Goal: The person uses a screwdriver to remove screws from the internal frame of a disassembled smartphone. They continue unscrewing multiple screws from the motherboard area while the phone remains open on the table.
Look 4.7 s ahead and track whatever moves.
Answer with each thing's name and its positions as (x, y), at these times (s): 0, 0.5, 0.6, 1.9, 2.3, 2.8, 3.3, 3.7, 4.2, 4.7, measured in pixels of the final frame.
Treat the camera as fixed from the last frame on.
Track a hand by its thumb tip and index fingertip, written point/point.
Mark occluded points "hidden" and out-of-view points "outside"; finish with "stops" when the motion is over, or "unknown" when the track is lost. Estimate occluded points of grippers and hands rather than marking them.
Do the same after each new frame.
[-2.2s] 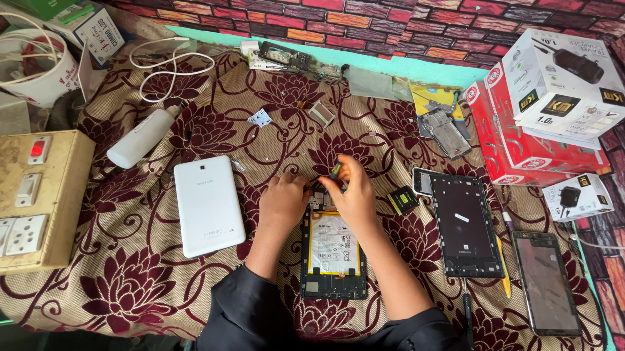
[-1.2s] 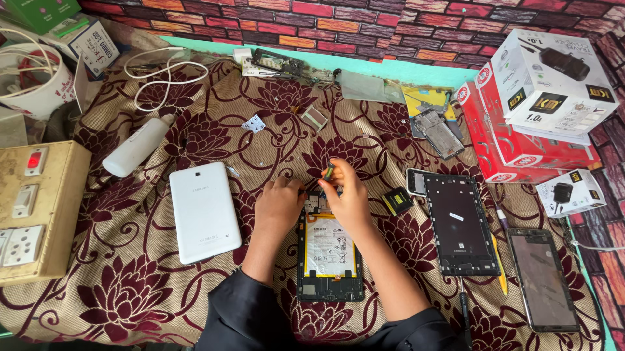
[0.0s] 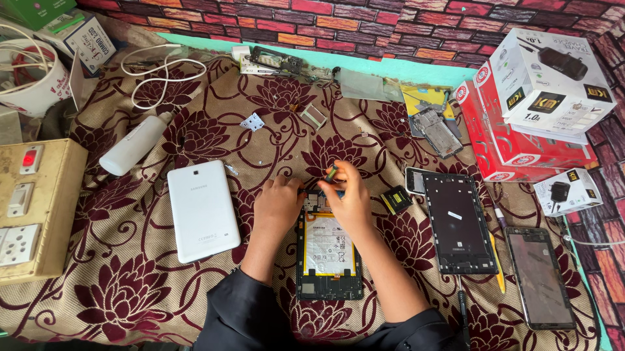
small green and black screwdriver: (328, 178) (329, 177) (329, 177) (323, 179) (328, 177) (336, 174) (342, 172) stops
left hand: (303, 196)/(298, 185) (302, 195)/(297, 185) (303, 194)/(298, 185) (303, 195)/(298, 185) (304, 197)/(302, 185) (308, 196)/(312, 193) (306, 197)/(308, 190) (310, 193)/(309, 189) (309, 194)/(310, 190) (314, 188)/(313, 185)
right hand: (322, 184)/(337, 162) (319, 183)/(339, 159) (321, 181)/(338, 158) (317, 186)/(332, 161) (324, 183)/(337, 158) (330, 180)/(348, 156) (336, 176)/(360, 152) stops

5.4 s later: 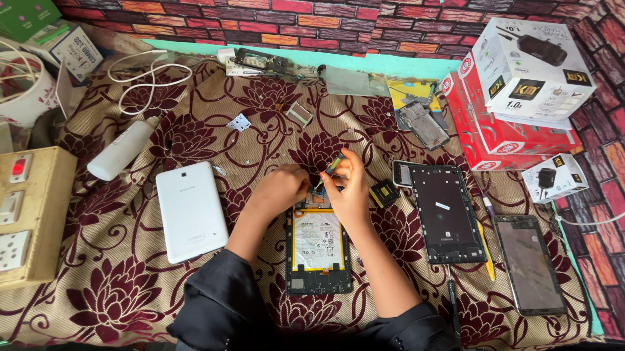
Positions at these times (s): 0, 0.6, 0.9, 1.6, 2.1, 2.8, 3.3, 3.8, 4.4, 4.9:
small green and black screwdriver: (329, 170) (329, 170) (330, 169) (330, 168) (329, 169) (321, 172) (319, 174) (315, 175) (315, 173) (319, 172)
left hand: (304, 185)/(302, 183) (306, 192)/(303, 187) (305, 188)/(302, 183) (304, 189)/(305, 185) (300, 190)/(302, 185) stops
right hand: (324, 175)/(343, 149) (322, 174)/(344, 148) (322, 174)/(344, 148) (324, 173)/(345, 148) (322, 175)/(342, 148) (316, 176)/(333, 151) (313, 178)/(328, 152) (308, 179)/(320, 153) (305, 180)/(321, 152) (315, 177)/(326, 149)

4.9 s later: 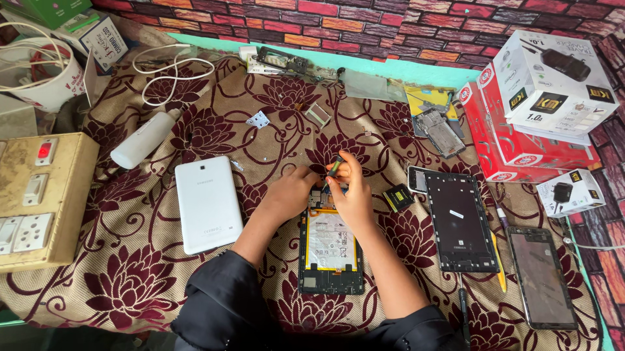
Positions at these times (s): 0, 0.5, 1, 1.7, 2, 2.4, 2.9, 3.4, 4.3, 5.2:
left hand: (307, 190)/(316, 183) (307, 191)/(314, 179) (304, 193)/(320, 176) (313, 189)/(325, 173) (313, 193)/(325, 179) stops
right hand: (328, 178)/(341, 151) (324, 177)/(331, 149) (319, 180)/(332, 150) (323, 178)/(335, 153) (323, 179)/(337, 153) (326, 177)/(342, 153) (324, 180)/(338, 155) (321, 182)/(326, 156) (324, 178)/(334, 157) (327, 178)/(336, 152)

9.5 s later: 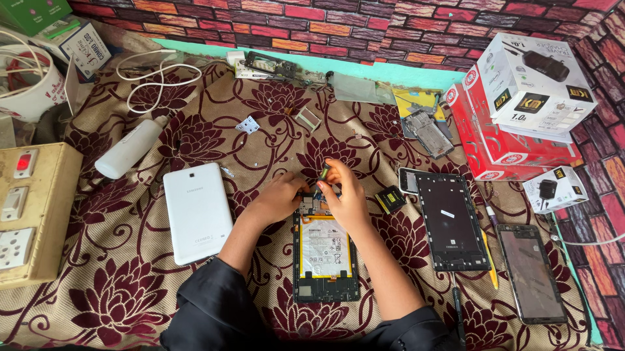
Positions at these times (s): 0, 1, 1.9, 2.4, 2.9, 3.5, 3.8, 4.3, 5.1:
left hand: (298, 198)/(306, 190) (296, 199)/(307, 191) (302, 205)/(304, 190) (306, 203)/(304, 189) stops

